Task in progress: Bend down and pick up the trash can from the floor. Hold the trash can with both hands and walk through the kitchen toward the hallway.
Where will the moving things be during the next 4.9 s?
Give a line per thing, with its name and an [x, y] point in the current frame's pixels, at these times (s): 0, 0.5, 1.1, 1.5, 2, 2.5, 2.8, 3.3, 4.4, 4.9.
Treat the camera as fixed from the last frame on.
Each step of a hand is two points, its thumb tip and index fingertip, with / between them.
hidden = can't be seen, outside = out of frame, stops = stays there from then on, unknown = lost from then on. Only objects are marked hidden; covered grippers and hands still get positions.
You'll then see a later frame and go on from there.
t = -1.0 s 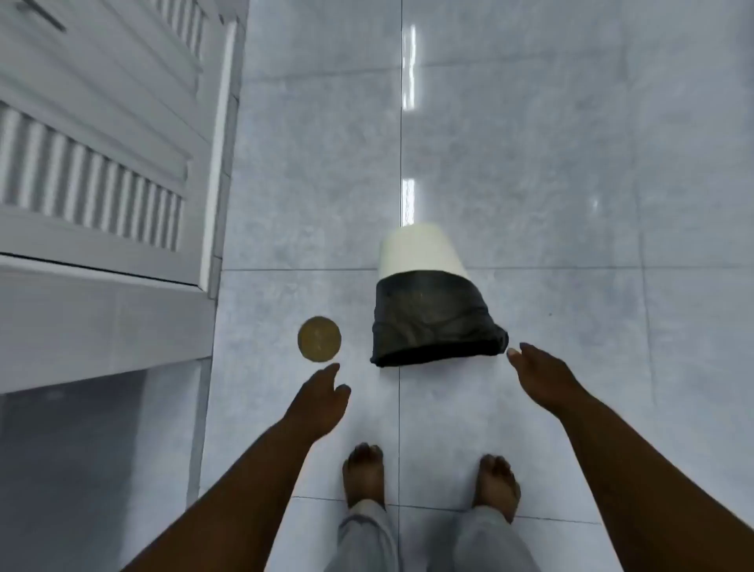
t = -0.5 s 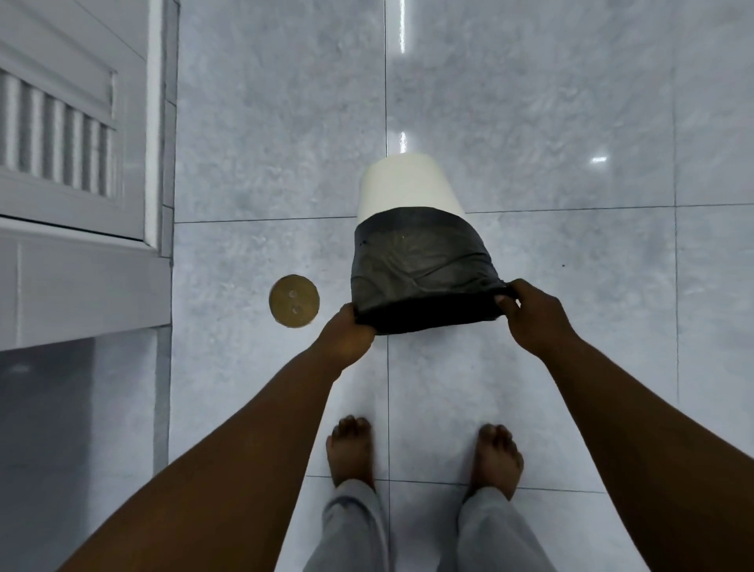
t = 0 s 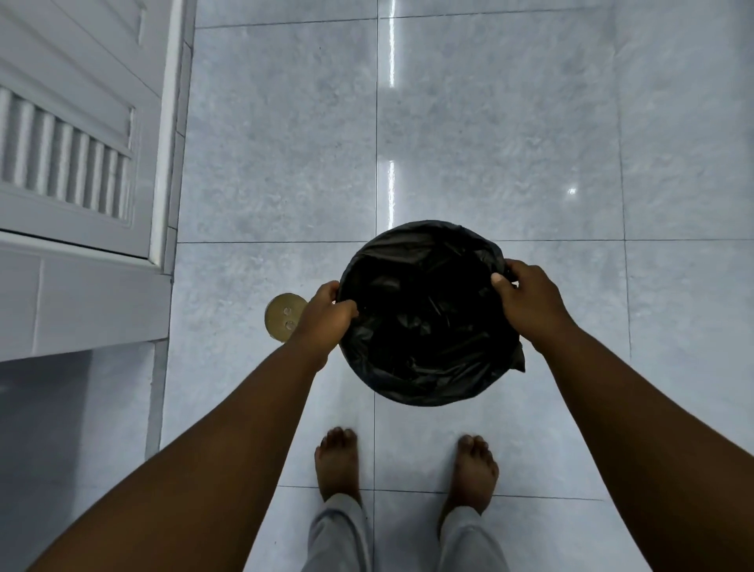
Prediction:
white trash can with black liner: [428, 313] [427, 319] [475, 209] hidden hidden hidden hidden hidden hidden hidden
left hand: [352, 309]/[350, 288] [342, 294]/[353, 294] [278, 131]/[347, 153] unknown
right hand: [494, 273]/[491, 268] [517, 288]/[506, 297] [704, 146]/[593, 171] unknown

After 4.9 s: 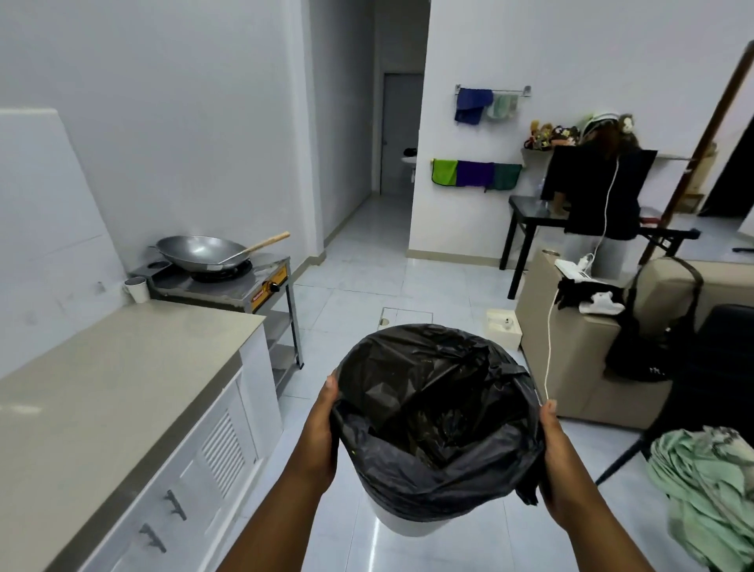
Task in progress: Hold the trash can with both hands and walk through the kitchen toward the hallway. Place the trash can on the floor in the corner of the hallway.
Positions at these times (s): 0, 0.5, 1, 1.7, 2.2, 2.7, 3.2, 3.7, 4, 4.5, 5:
white trash can with black liner: [436, 427] [416, 296] [425, 246] [411, 208] [401, 191] [381, 187] [342, 192] [314, 209] [310, 234] [316, 281] [317, 296]
left hand: [332, 375]/[358, 362] [357, 256]/[378, 258] [384, 213]/[400, 215] [380, 186]/[391, 188] [372, 172]/[383, 174] [358, 170]/[364, 174] [321, 179]/[326, 182] [296, 198]/[297, 202] [298, 229]/[298, 232] [301, 276]/[304, 283] [302, 293]/[305, 300]
right hand: [540, 398]/[491, 407] [479, 274]/[460, 290] [472, 228]/[454, 241] [442, 187]/[433, 200] [427, 179]/[417, 191] [402, 171]/[394, 182] [358, 176]/[351, 187] [324, 194]/[321, 204] [314, 218]/[311, 228] [319, 269]/[318, 275] [320, 284]/[320, 290]

